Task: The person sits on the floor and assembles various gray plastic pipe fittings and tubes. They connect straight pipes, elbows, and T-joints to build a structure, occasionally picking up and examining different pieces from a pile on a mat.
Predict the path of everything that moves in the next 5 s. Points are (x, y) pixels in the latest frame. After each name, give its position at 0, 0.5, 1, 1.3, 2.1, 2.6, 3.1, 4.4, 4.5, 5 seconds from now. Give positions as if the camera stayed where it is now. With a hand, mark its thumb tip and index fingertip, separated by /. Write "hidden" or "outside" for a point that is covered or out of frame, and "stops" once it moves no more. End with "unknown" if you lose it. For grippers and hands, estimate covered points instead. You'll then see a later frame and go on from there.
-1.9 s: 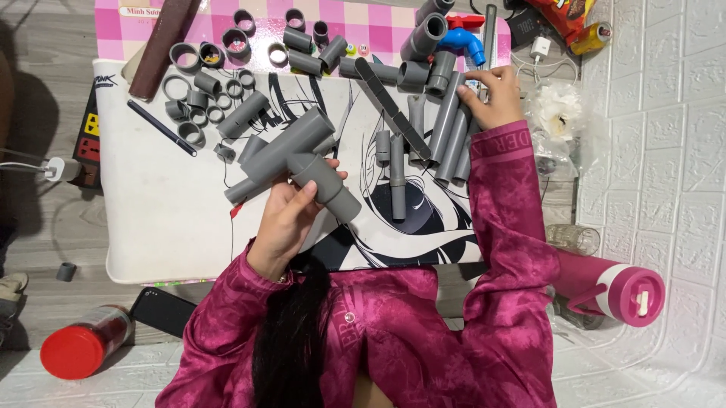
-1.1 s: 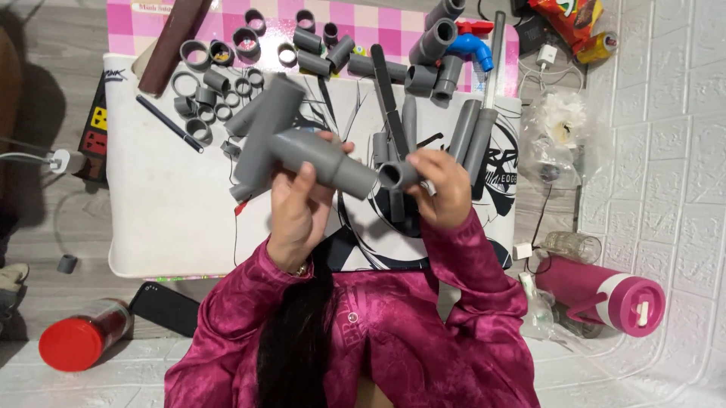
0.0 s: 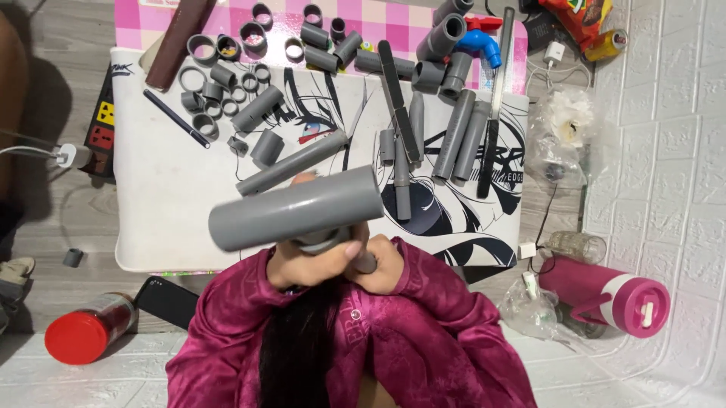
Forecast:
gray T-joint pipe assembly: (302, 213) (320, 164) (301, 175) (303, 162) (587, 123) (414, 129) (398, 140) (410, 134) (390, 133) (427, 121)
medium gray straight pipe: (363, 261) (345, 250) (347, 238) (336, 234) (500, 229) (437, 218) (415, 234) (428, 225) (420, 218) (454, 221)
long gray pipe: (293, 163) (293, 163) (293, 163) (293, 163) (293, 163) (288, 164) (271, 145) (269, 147) (267, 152) (265, 152)
left hand: (363, 254)/(346, 216) (343, 209)/(359, 184) (345, 198)/(345, 205) (342, 190)/(339, 205) (400, 153)/(405, 144) (329, 154)/(320, 136) (320, 140)/(316, 138) stops
right hand: (341, 273)/(365, 276) (326, 282)/(346, 283) (328, 248)/(339, 254) (315, 248)/(336, 264) (490, 216)/(526, 202) (420, 222)/(441, 189) (406, 239)/(423, 206) (420, 228)/(436, 199) (414, 227)/(423, 200) (440, 224)/(456, 206)

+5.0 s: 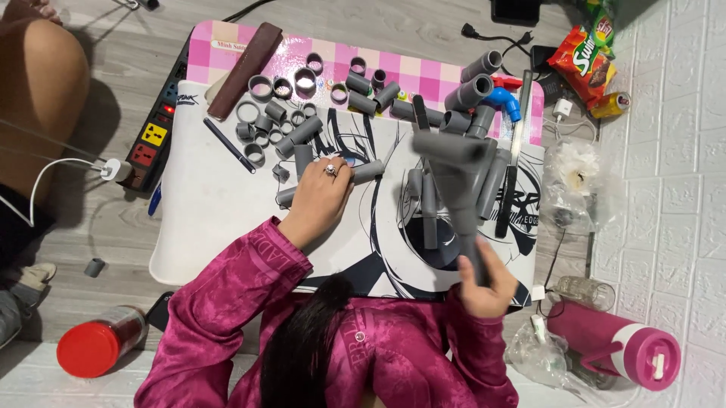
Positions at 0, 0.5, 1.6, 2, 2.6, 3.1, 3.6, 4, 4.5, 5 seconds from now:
gray T-joint pipe assembly: (451, 164) (451, 172) (468, 168) (425, 189) (413, 176) (415, 178) (432, 175) (471, 197) (500, 179) (555, 175)
medium gray straight pipe: (473, 256) (464, 256) (471, 254) (458, 258) (450, 248) (450, 249) (461, 255) (478, 266) (480, 251) (485, 253)
long gray pipe: (331, 184) (330, 183) (331, 182) (330, 183) (330, 183) (330, 183) (330, 182) (330, 181) (331, 182) (200, 53)
left hand: (355, 179)/(350, 175) (355, 178)/(347, 173) (356, 179)/(348, 173) (355, 179)/(348, 172) (353, 184)/(347, 174) (355, 182)/(346, 174) (355, 181)/(344, 171) (355, 178)/(345, 168) (358, 178)/(346, 167) (203, 50)/(192, 47)
right hand: (459, 258)/(476, 242) (450, 258)/(470, 240) (466, 257)/(483, 240) (448, 261)/(464, 242) (443, 251)/(448, 243) (438, 250)/(451, 239) (445, 250)/(462, 236) (463, 265)/(488, 249) (478, 255)/(508, 232) (497, 251)/(503, 234)

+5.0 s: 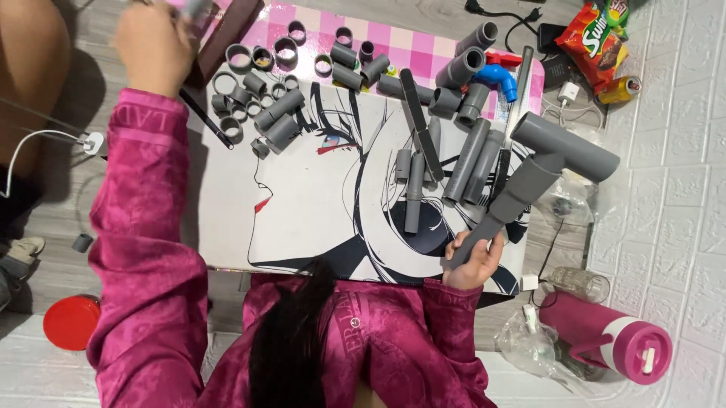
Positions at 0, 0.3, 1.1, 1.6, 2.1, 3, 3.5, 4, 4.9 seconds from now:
gray T-joint pipe assembly: (550, 161) (557, 161) (567, 159) (573, 162) (567, 156) (411, 193) (438, 156) (444, 159) (447, 167)
medium gray straight pipe: (474, 240) (477, 239) (484, 236) (485, 238) (482, 235) (444, 270) (456, 243) (446, 251) (447, 256)
long gray pipe: (176, 23) (183, 45) (178, 52) stops
long black nail files: (421, 125) (421, 125) (421, 119) (418, 94) (341, 78) stops
short gray pipe with flattened end: (434, 138) (434, 138) (434, 138) (434, 138) (434, 138) (310, 179) (340, 157) (353, 156) (352, 156)
short gray pipe coupling: (403, 165) (403, 165) (403, 165) (403, 165) (382, 166) (328, 166) (399, 106) stops
left hand: (180, 21)/(169, 17) (204, 32)/(178, 10) (423, 129)/(432, 128) (417, 94)/(424, 95) (419, 118)/(414, 100) (304, 192)/(308, 169) (333, 161)/(343, 151) (358, 161)/(353, 148) (355, 163)/(346, 153)
right hand: (486, 239)/(493, 221) (488, 238)/(497, 219) (498, 240)/(510, 219) (501, 241)/(515, 220) (499, 235)/(512, 214) (443, 278)/(447, 248) (454, 244)/(462, 222) (437, 249)/(458, 233) (442, 254)/(459, 236)

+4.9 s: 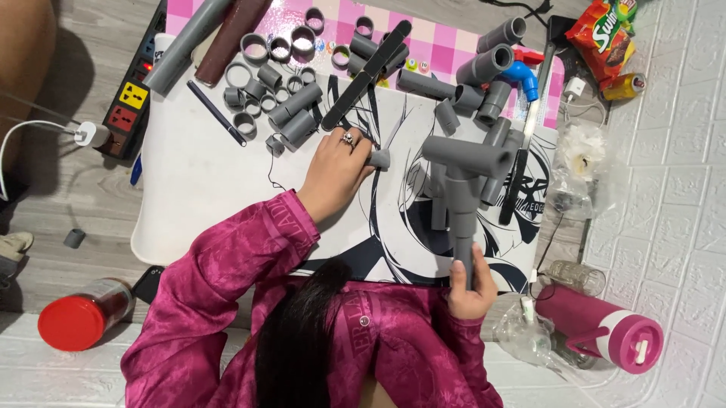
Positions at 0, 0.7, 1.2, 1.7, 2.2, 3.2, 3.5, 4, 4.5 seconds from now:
gray T-joint pipe assembly: (465, 170) (455, 133) (462, 174) (462, 164) (460, 180) (431, 159) (437, 153) (431, 160) (450, 155)
medium gray straight pipe: (463, 261) (458, 232) (459, 267) (465, 258) (459, 267) (456, 245) (458, 244) (456, 254) (464, 248)
left hand: (373, 166)/(364, 155) (371, 166)/(362, 156) (365, 167)/(363, 152) (367, 167)/(361, 155) (372, 150)/(361, 149) (370, 158)/(361, 149) (368, 175)/(364, 164) (364, 163)/(360, 150) (367, 152)/(360, 145)
right hand: (458, 259)/(475, 241) (453, 234)/(470, 214) (453, 275)/(473, 259) (460, 259)/(477, 242) (452, 267)/(471, 253) (450, 247)/(459, 232) (453, 246)/(463, 231) (448, 253)/(459, 239) (461, 247)/(471, 231)

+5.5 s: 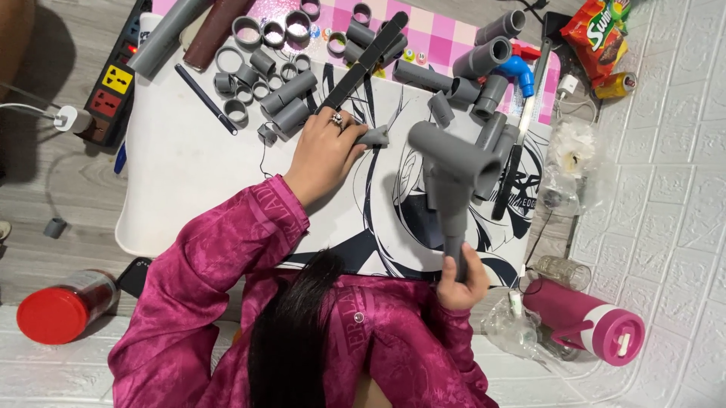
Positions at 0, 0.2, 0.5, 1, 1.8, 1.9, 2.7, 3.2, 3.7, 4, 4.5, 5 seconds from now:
gray T-joint pipe assembly: (454, 170) (415, 151) (421, 153) (444, 146) (443, 142) (437, 144) (467, 150) (491, 141) (468, 155) (431, 144) (444, 151) (447, 169)
medium gray straight pipe: (454, 257) (438, 239) (448, 240) (457, 246) (453, 236) (453, 237) (464, 251) (486, 243) (474, 252) (456, 239) (463, 244) (455, 252)
left hand: (366, 143)/(363, 129) (366, 144)/(363, 131) (365, 138)/(368, 115) (361, 145)/(363, 128) (359, 145)/(364, 129) (360, 143)/(363, 125) (361, 147)/(359, 140) (364, 145)/(363, 136) (363, 141)/(365, 136) stops
right hand: (446, 257)/(464, 245) (435, 243)/(444, 230) (441, 241)/(449, 227) (450, 241)/(464, 228) (445, 235)/(460, 221) (448, 236)/(459, 223) (458, 248)/(477, 236) (478, 242)/(502, 228) (465, 248)/(484, 237) (449, 239)/(459, 228) (455, 244)/(470, 230) (446, 250)/(466, 238)

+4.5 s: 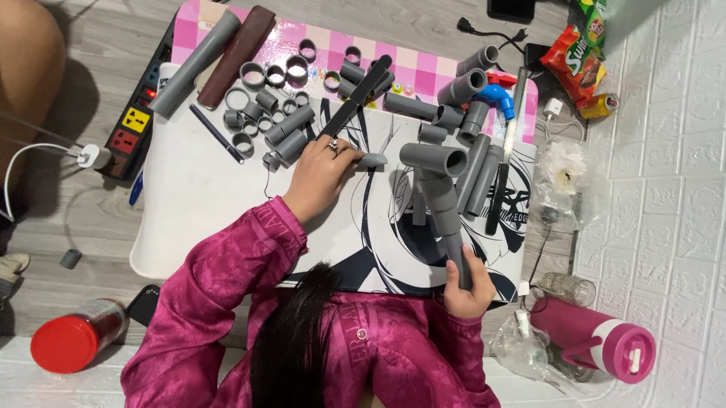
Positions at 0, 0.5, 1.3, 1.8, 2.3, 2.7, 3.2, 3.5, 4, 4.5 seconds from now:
gray T-joint pipe assembly: (433, 172) (438, 189) (499, 176) (443, 196) (416, 170) (434, 190) (480, 194) (408, 177) (430, 180) (405, 175)
medium gray straight pipe: (457, 260) (450, 268) (482, 270) (450, 279) (437, 250) (447, 270) (463, 274) (435, 262) (440, 265) (431, 255)
left hand: (357, 163)/(358, 159) (360, 167)/(362, 160) (357, 169)/(358, 158) (359, 168)/(361, 161) (359, 170)/(360, 161) (358, 169)/(360, 161) (359, 168)/(359, 159) (360, 168)/(360, 161) (361, 169)/(365, 149) (372, 169)/(368, 149)
right hand: (449, 260)/(464, 246) (442, 266)/(460, 254) (478, 268)/(500, 254) (440, 270)/(461, 260) (432, 251)/(445, 241) (438, 265)/(453, 256) (457, 275)/(479, 265) (431, 264)/(445, 248) (433, 262)/(448, 248) (427, 256)/(437, 245)

